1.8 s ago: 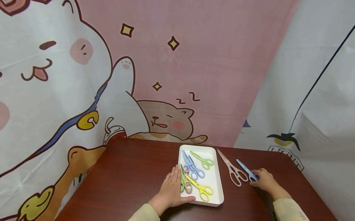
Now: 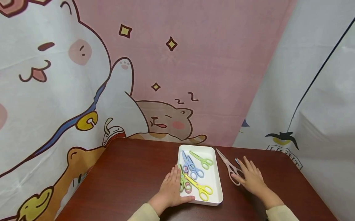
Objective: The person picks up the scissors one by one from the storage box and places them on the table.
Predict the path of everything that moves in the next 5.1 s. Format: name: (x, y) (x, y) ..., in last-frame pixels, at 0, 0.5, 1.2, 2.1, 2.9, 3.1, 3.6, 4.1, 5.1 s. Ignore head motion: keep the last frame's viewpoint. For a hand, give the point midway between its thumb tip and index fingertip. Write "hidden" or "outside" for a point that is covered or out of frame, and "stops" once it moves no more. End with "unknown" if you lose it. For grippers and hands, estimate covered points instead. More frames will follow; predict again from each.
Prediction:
yellow scissors: (197, 186) (197, 186) (197, 186) (197, 186) (197, 186) (197, 186) (198, 185) (198, 181) (203, 171)
right hand: (239, 168) (228, 169) (211, 177) (200, 188) (205, 193) (205, 193) (205, 193) (205, 187) (209, 178)

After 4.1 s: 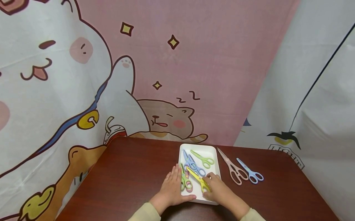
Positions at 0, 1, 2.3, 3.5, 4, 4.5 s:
yellow scissors: (200, 180) (205, 170) (215, 166) (228, 166) (232, 166) (237, 167)
right hand: (207, 187) (210, 177) (221, 173) (233, 173) (239, 175) (244, 176)

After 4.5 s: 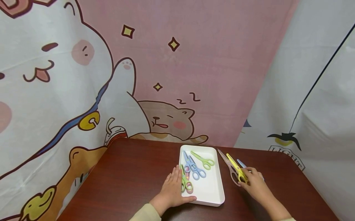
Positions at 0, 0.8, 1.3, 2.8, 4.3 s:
yellow scissors: (237, 168) (246, 168) (251, 168) (264, 169) (264, 173)
right hand: (244, 177) (252, 177) (258, 177) (272, 176) (273, 181)

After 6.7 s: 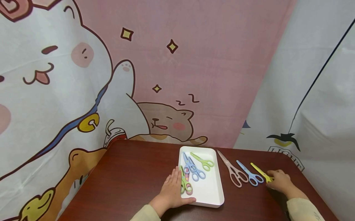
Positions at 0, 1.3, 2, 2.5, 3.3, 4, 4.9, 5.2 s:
right hand: (272, 179) (250, 166) (225, 166) (213, 169) (203, 169) (197, 170) (198, 175) (199, 176)

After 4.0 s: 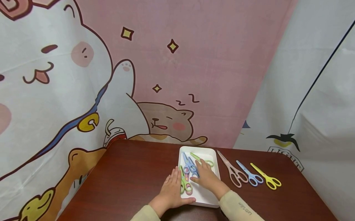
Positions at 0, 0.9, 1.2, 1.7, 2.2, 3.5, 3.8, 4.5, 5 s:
light blue scissors: (194, 168) (194, 168) (194, 168) (196, 167) (199, 164) (205, 156) (209, 156) (215, 157) (222, 158)
right hand: (197, 170) (198, 175) (199, 177) (202, 175) (205, 172) (210, 163) (213, 163) (219, 164) (227, 165)

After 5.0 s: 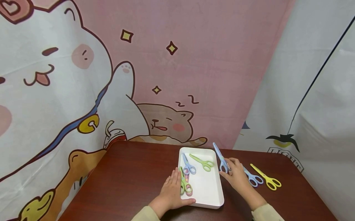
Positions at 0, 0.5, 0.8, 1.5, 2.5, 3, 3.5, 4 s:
light blue scissors: (222, 159) (229, 160) (232, 161) (240, 163) (254, 164) (262, 165) (268, 167) (276, 170)
right hand: (227, 166) (234, 168) (237, 168) (245, 171) (260, 172) (269, 173) (275, 175) (284, 179)

